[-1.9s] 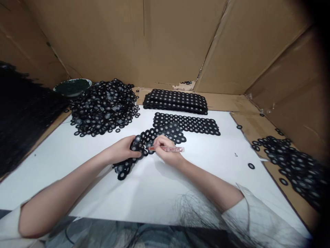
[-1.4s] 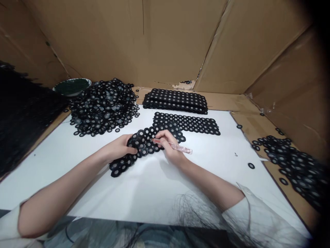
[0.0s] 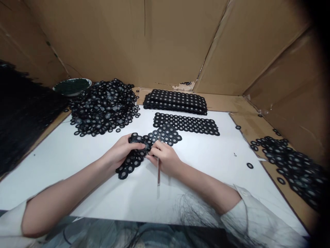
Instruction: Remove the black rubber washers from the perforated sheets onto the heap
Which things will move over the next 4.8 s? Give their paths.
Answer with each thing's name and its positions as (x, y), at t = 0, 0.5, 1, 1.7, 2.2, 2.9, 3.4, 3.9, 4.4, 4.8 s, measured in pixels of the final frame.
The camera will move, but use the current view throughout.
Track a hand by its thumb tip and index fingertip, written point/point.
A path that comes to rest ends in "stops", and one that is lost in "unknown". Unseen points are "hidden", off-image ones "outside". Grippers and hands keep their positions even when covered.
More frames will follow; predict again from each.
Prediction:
black perforated rubber washer sheet: (145, 145) (144, 145) (143, 146) (138, 151) (134, 151) (141, 152) (144, 152) (145, 160) (147, 158) (146, 157)
pink patterned tweezers: (159, 166) (161, 158) (159, 159) (153, 124) (131, 109) (161, 162) (161, 163) (162, 163) (166, 158) (165, 159)
black rubber washer: hidden hidden (150, 154) (144, 119) (125, 108) hidden hidden hidden hidden hidden
left hand: (146, 146)/(144, 142) (149, 153)/(149, 143) (140, 160)/(149, 149) (137, 151)/(140, 153) (135, 153)/(137, 153) (140, 149)/(143, 148) (146, 153)/(147, 150) (150, 152)/(148, 153) (147, 155)/(147, 155) (146, 150)/(146, 149)
right hand: (149, 155)/(151, 158) (151, 149)/(153, 152) (150, 153)/(153, 156) (145, 119)/(148, 123) (124, 104)/(128, 112) (148, 153)/(149, 153) (149, 153)/(149, 156) (151, 153)/(152, 156) (153, 155)/(151, 156) (150, 151)/(151, 150)

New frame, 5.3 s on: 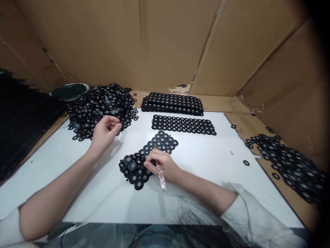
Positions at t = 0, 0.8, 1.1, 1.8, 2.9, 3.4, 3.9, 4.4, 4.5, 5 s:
pink patterned tweezers: (160, 175) (171, 158) (178, 156) (167, 142) (163, 145) (166, 146) (164, 151) (161, 157) (161, 152) (166, 146)
left hand: (121, 126)/(121, 123) (138, 149)/(136, 154) (139, 145)/(137, 144) (137, 141)/(143, 142) (144, 144)/(143, 146) (145, 149)/(142, 146) (144, 150)/(142, 142) (144, 151)/(143, 143) (143, 150)/(143, 143) (144, 144)/(146, 142)
right hand: (147, 164)/(148, 167) (166, 151)/(169, 149) (172, 151)/(175, 151) (155, 138)/(151, 142) (154, 143)/(155, 141) (157, 146)/(157, 143) (154, 149)/(154, 147) (151, 151)/(151, 149) (152, 148)/(153, 147) (159, 142)/(161, 142)

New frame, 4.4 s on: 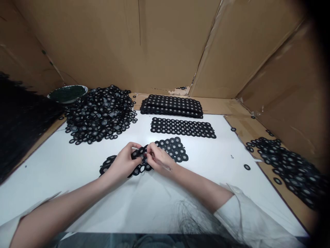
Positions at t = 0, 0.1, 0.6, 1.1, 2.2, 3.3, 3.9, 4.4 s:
pink patterned tweezers: (160, 162) (160, 156) (165, 150) (162, 153) (163, 159) (171, 162) (170, 158) (171, 161)
left hand: (142, 155)/(141, 147) (141, 154)/(141, 147) (143, 147)/(144, 145) (148, 147)/(146, 148) (147, 153)/(146, 146) (142, 154)/(145, 155) (147, 157)/(150, 147) (146, 152)/(145, 154)
right hand: (150, 155)/(150, 154) (151, 152)/(152, 151) (158, 146)/(160, 146) (154, 148)/(156, 148) (154, 152)/(155, 152) (160, 158)/(162, 158) (160, 153)/(163, 153) (161, 158)/(164, 157)

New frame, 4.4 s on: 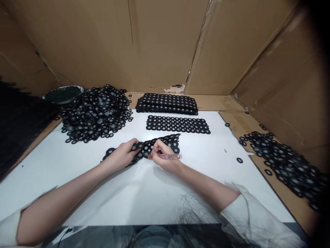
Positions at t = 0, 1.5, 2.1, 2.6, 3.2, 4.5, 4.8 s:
pink patterned tweezers: (164, 156) (165, 154) (165, 151) (164, 151) (166, 148) (161, 141) (161, 141)
left hand: (140, 148)/(140, 151) (141, 154)/(138, 151) (145, 154)/(143, 151) (142, 150)/(140, 151) (141, 145)/(139, 149) (138, 139)/(138, 144) (137, 146)/(137, 146)
right hand: (154, 154)/(158, 153) (155, 151)/(158, 152) (153, 149)/(156, 149) (153, 148)/(156, 149) (153, 145)/(157, 146) (149, 138)/(153, 140) (150, 138)/(154, 139)

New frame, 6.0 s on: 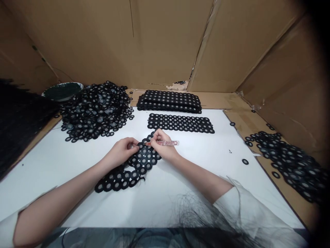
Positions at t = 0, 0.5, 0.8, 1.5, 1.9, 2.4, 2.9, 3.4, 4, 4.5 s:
black perforated rubber washer sheet: (138, 161) (137, 164) (138, 162) (139, 163) (135, 162) (135, 165) (137, 165) (131, 163) (134, 163) (136, 164)
pink patterned tweezers: (162, 143) (158, 150) (168, 140) (159, 151) (167, 145) (166, 146) (161, 151) (162, 148) (159, 152) (157, 163)
left hand: (140, 147)/(140, 148) (142, 148)/(139, 153) (144, 150)/(139, 151) (143, 153)/(142, 142) (141, 155)/(139, 153) (144, 156)/(143, 149) (143, 157)/(141, 148) (134, 154)/(133, 151) (138, 160)/(136, 149) (137, 161)/(136, 145)
right hand: (152, 139)/(155, 140) (150, 144)/(152, 145) (155, 139)/(159, 139) (151, 147)/(154, 147) (154, 146)/(159, 145) (153, 147)/(157, 147) (152, 149)/(156, 149) (147, 148)/(152, 149) (146, 154)/(149, 153) (145, 158)/(149, 161)

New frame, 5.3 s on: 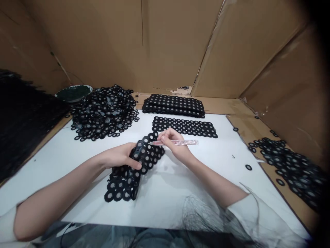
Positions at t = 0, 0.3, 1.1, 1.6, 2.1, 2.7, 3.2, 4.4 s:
black perforated rubber washer sheet: (138, 161) (141, 167) (143, 167) (141, 168) (143, 169) (141, 164) (141, 167) (139, 164)
pink patterned tweezers: (174, 143) (168, 147) (172, 148) (171, 152) (165, 164) (171, 150) (165, 168) (173, 153)
left hand: (141, 166)/(148, 157) (146, 166)/(150, 158) (147, 148)/(147, 151) (148, 155)/(145, 148) (146, 157)/(143, 148) (147, 151)/(147, 147) (148, 157)/(146, 146) (148, 161)/(149, 150)
right hand: (161, 139)/(166, 143) (158, 142)/(159, 150) (159, 143)/(164, 151) (158, 147)/(159, 143) (152, 158)/(151, 146) (157, 150)/(155, 143) (153, 155)/(150, 144) (157, 153)/(154, 143)

